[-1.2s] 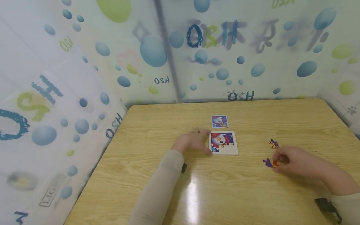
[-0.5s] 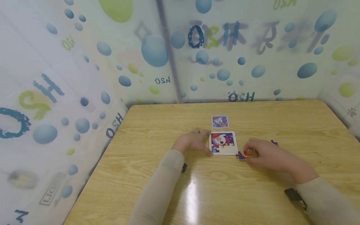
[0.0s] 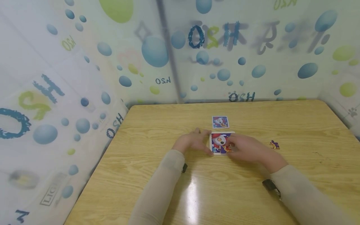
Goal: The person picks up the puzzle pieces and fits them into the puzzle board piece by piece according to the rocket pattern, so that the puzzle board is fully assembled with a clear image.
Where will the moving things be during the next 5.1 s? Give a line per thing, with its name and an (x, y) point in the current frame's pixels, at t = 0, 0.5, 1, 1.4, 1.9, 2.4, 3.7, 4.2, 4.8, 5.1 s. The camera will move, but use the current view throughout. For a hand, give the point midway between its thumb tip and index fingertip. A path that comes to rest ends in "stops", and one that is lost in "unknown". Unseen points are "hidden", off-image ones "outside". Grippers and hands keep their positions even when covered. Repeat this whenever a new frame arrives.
right hand: (225, 152) (223, 150) (222, 150) (222, 150) (222, 150) (233, 149) (271, 147) (273, 148) stops

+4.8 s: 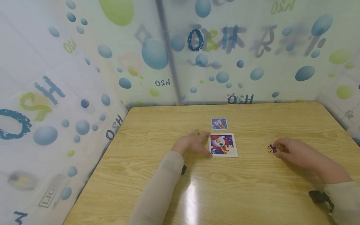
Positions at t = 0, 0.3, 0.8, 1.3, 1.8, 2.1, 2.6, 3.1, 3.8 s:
purple and yellow puzzle piece: (272, 149) (272, 149) (262, 149) (247, 149) (231, 150) stops
right hand: (271, 151) (271, 151) (262, 152) (245, 152) (231, 151) (229, 152) stops

